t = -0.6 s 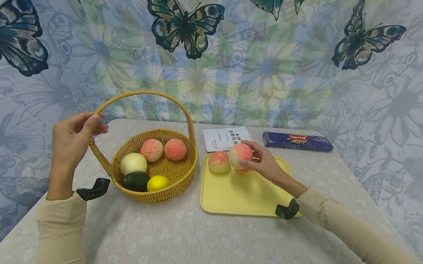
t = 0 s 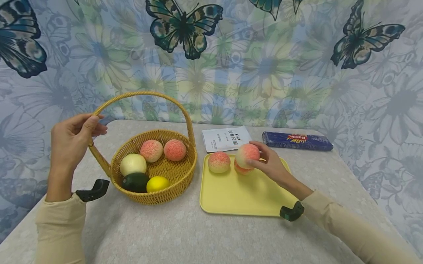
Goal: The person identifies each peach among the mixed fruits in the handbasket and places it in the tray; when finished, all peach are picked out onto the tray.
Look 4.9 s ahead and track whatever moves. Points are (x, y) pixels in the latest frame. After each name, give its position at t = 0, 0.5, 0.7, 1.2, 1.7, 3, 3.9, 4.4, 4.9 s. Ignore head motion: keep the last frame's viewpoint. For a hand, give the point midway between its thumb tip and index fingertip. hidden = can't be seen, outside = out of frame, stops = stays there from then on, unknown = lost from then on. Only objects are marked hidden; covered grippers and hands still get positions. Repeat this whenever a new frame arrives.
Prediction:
pink and cream peach: (248, 156) (253, 155) (255, 155) (259, 153) (265, 153) (273, 159) (270, 166) stops
right hand: (242, 151) (248, 150) (250, 149) (256, 148) (261, 148) (269, 154) (266, 159) stops

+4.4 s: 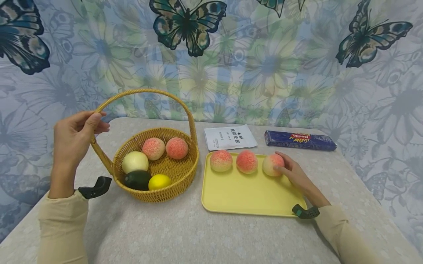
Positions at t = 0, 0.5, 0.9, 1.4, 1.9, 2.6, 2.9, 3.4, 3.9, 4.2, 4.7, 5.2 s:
right hand: (269, 158) (270, 157) (270, 156) (273, 156) (277, 152) (246, 147) (233, 147) (211, 148) (192, 144) (178, 144) (165, 140) (158, 136)

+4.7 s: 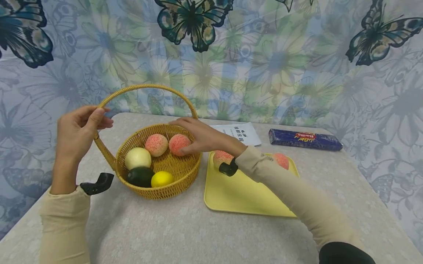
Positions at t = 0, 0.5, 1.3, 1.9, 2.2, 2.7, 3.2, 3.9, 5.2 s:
right hand: (168, 137) (161, 133) (153, 126) (154, 124) (156, 131) (161, 140) (166, 143) (168, 147) (165, 143)

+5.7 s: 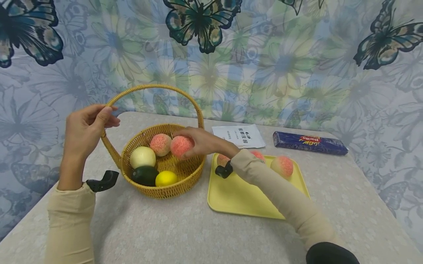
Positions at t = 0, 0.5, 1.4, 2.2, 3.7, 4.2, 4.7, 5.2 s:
mostly pink peach: (182, 147) (184, 148) (186, 154) (196, 157) (225, 167) (228, 175) (231, 182) (231, 186)
right hand: (172, 146) (175, 147) (177, 151) (188, 153) (217, 163) (220, 171) (223, 178) (223, 183)

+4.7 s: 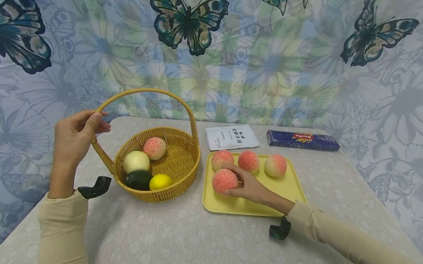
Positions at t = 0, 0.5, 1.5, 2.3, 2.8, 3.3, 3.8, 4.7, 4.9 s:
mostly pink peach: (225, 182) (225, 185) (223, 187) (222, 186) (216, 189) stops
right hand: (217, 178) (218, 183) (215, 183) (217, 180) (215, 169) (196, 158) (181, 152) (159, 142) (155, 141)

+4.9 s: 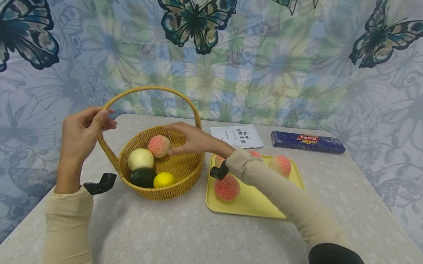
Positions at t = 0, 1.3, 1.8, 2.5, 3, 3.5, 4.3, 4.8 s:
right hand: (160, 139) (151, 129) (154, 135) (154, 145) (158, 146) (158, 145) (158, 138) (157, 137)

